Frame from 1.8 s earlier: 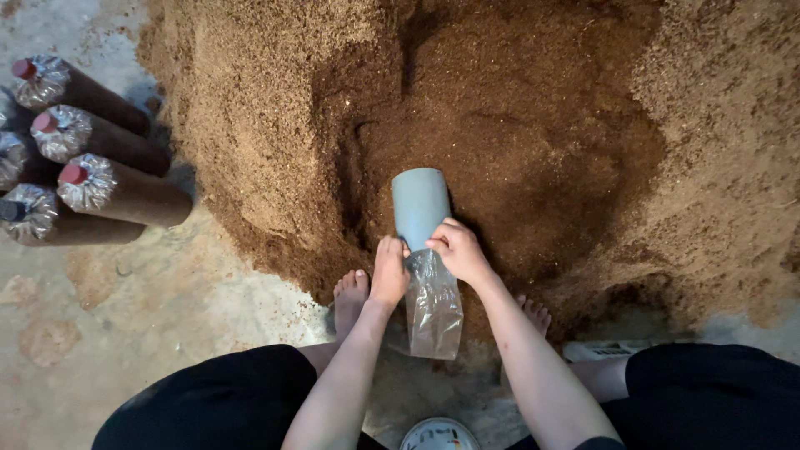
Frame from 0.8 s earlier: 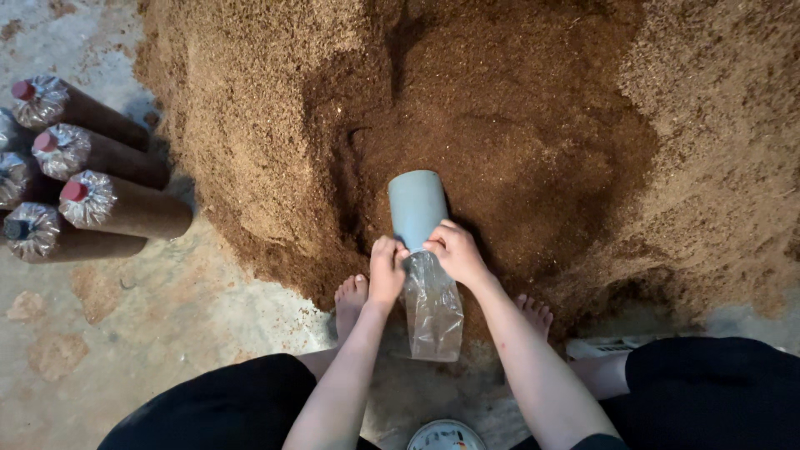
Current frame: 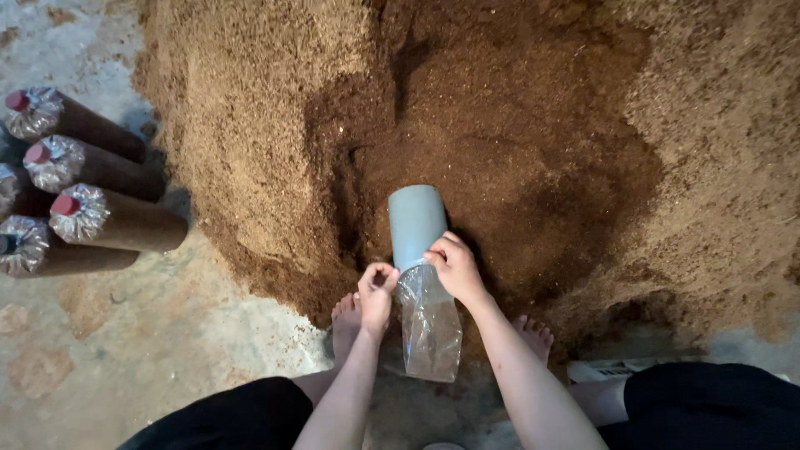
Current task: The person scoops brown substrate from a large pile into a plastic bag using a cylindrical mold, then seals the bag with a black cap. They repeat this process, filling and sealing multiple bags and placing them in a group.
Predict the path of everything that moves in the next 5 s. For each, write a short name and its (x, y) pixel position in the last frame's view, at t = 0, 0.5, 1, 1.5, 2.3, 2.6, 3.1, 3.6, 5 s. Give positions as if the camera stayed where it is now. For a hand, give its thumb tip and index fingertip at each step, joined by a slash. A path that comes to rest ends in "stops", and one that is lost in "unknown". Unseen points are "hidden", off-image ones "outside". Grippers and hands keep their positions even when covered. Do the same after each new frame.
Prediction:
gray cylindrical pipe mold: (418, 229) (417, 227) (418, 225) (417, 228) (413, 222) (416, 226) (446, 250) (481, 267) (510, 283)
clear plastic bag: (430, 323) (420, 319) (419, 319) (418, 317) (415, 311) (425, 315) (458, 353) (468, 385) (474, 384)
left hand: (398, 265)/(394, 266) (389, 254)/(391, 260) (418, 251)/(395, 255) (417, 244)/(398, 253) (409, 225)/(387, 242) (422, 234)/(401, 246) (441, 281)/(419, 265) (472, 315)/(442, 271) (495, 346)/(475, 276)
right hand: (422, 254)/(432, 257) (419, 254)/(429, 256) (422, 250)/(429, 254) (442, 267)/(445, 264) (434, 245)/(437, 247) (443, 247)/(446, 246) (439, 283)/(480, 259) (465, 320)/(511, 280) (509, 295)/(550, 253)

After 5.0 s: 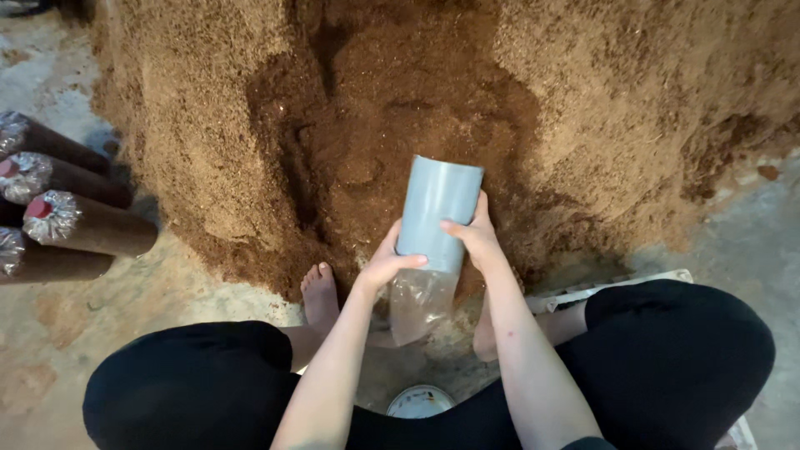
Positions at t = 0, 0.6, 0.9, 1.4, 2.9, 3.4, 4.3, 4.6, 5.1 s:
gray cylindrical pipe mold: (439, 214) (427, 205) (425, 202) (437, 256) (456, 149) (458, 152) (450, 156) (446, 148) (452, 152)
clear plastic bag: (421, 304) (431, 299) (430, 297) (421, 340) (430, 240) (432, 241) (427, 264) (427, 266) (423, 255)
left hand: (432, 265)/(412, 216) (431, 235)/(405, 205) (425, 239)/(410, 210) (439, 284)/(420, 253) (447, 185)/(427, 142) (451, 193)/(430, 139) (450, 233)/(409, 137) (446, 218)/(409, 142) (444, 206)/(414, 150)
right hand: (438, 222)/(468, 185) (443, 208)/(459, 186) (417, 241)/(449, 197) (423, 303)/(456, 265) (436, 186)/(479, 161) (438, 194)/(485, 162) (434, 223)/(485, 149) (429, 217)/(468, 151) (437, 205)/(474, 157)

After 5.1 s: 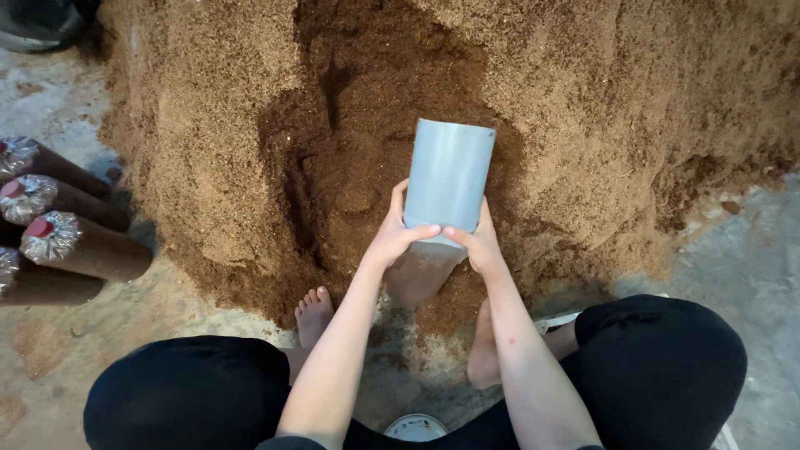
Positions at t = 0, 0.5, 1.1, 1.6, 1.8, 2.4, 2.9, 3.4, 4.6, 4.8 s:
gray cylindrical pipe mold: (449, 179) (442, 211) (452, 168) (462, 118) (466, 100) (435, 143) (419, 170) (417, 202) (420, 137) (418, 150)
clear plastic bag: (421, 275) (425, 301) (423, 259) (429, 213) (433, 201) (419, 231) (412, 286) (412, 294) (407, 230) (406, 242)
left hand: (442, 226)/(413, 177) (452, 236)/(417, 218) (446, 203)/(420, 165) (455, 158)/(430, 115) (458, 139)/(434, 94) (432, 201)/(403, 128) (425, 232)/(406, 184) (419, 236)/(409, 218) (422, 179)/(405, 149) (416, 202)/(399, 159)
right hand: (435, 227)/(468, 185) (444, 237)/(461, 221) (433, 209)/(466, 179) (440, 164)/(475, 132) (446, 153)/(476, 125) (417, 205)/(465, 142) (411, 240)/(433, 182) (415, 243)/(422, 215) (406, 186)/(430, 151) (404, 208)/(432, 159)

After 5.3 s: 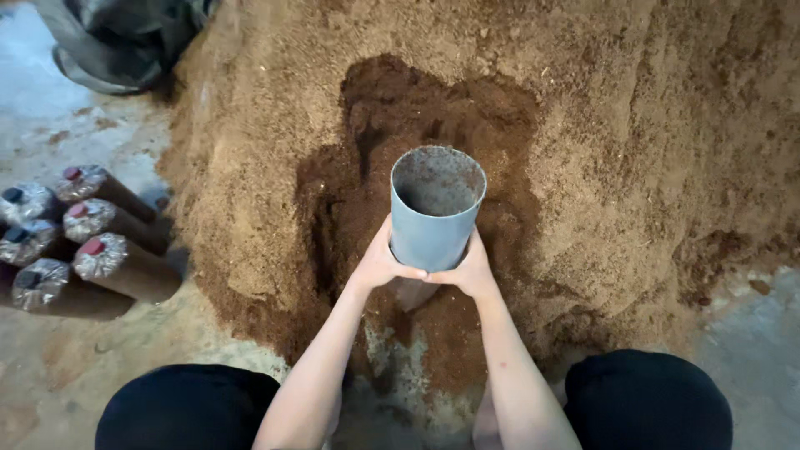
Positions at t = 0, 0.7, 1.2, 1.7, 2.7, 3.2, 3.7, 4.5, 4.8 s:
gray cylindrical pipe mold: (435, 210) (423, 236) (412, 218) (413, 191) (393, 244) (388, 230) (394, 212) (355, 241) (383, 224)
clear plastic bag: (416, 291) (416, 341) (408, 314) (401, 283) (389, 310) (384, 305) (382, 296) (383, 302) (388, 296)
left hand: (427, 279)/(410, 208) (429, 274)/(406, 250) (419, 250)/(403, 242) (417, 230)/(404, 214) (391, 302)/(377, 232) (385, 285)/(369, 233) (378, 275)/(360, 233) (364, 273)/(368, 255) (373, 280)/(367, 263)
right hand: (424, 284)/(455, 216) (413, 284)/(437, 241) (406, 259)/(422, 237) (404, 234)/(425, 212) (388, 292)/(421, 221) (377, 271)/(421, 212) (381, 255)/(432, 208) (364, 289)/(408, 219) (379, 271)/(429, 212)

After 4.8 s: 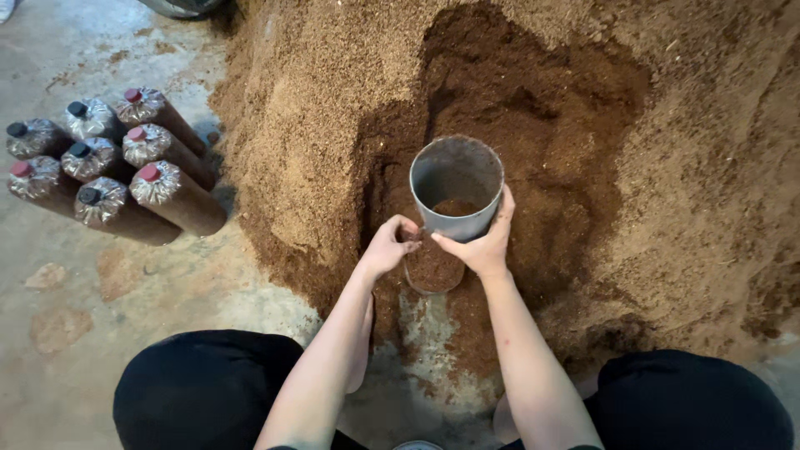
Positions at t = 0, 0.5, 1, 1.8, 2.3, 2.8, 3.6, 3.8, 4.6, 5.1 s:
gray cylindrical pipe mold: (458, 189) (479, 183) (494, 178) (530, 174) (532, 173) (485, 233) (411, 306) stops
clear plastic bag: (432, 264) (439, 263) (438, 265) (441, 245) (438, 244) (432, 241) (433, 254) (435, 244) (471, 308) (462, 325)
left hand: (419, 245)/(416, 227) (420, 260)/(413, 247) (421, 227)/(410, 223) (417, 224)/(409, 221) (409, 222)/(398, 220) (405, 219)/(396, 218) (411, 249)/(410, 262) (402, 219)/(401, 234) (432, 278)/(421, 298) (433, 304)/(426, 309)
right hand: (436, 237)/(503, 183) (442, 234)/(512, 182) (442, 233)/(527, 184) (481, 214)/(575, 187) (486, 210)/(581, 190) (469, 245)/(511, 225) (459, 230)/(460, 246) (476, 223)/(477, 235) (522, 301)/(525, 328) (492, 333)/(507, 349)

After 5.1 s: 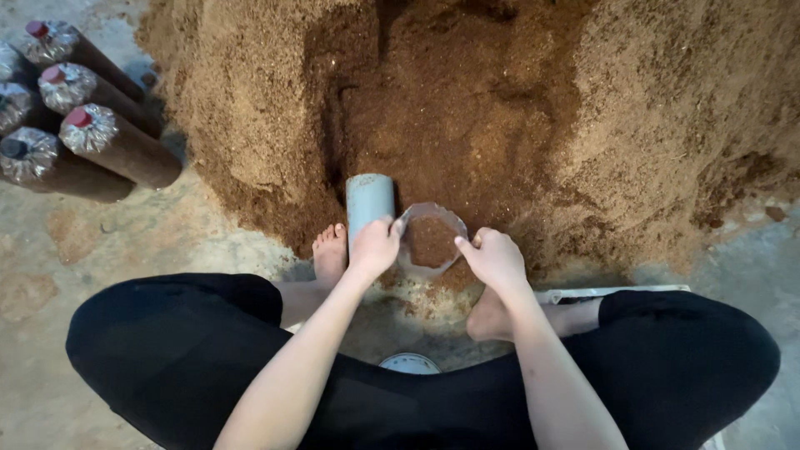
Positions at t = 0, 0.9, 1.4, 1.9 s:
clear plastic bag: (430, 240) (439, 248) (433, 245) (450, 243)
left hand: (400, 223)/(395, 231) (415, 227)/(394, 243) (403, 235)/(396, 245) (412, 235)/(394, 256)
right hand: (458, 243)/(474, 257) (482, 258)/(496, 267) (465, 251)/(466, 262) (497, 247)/(510, 265)

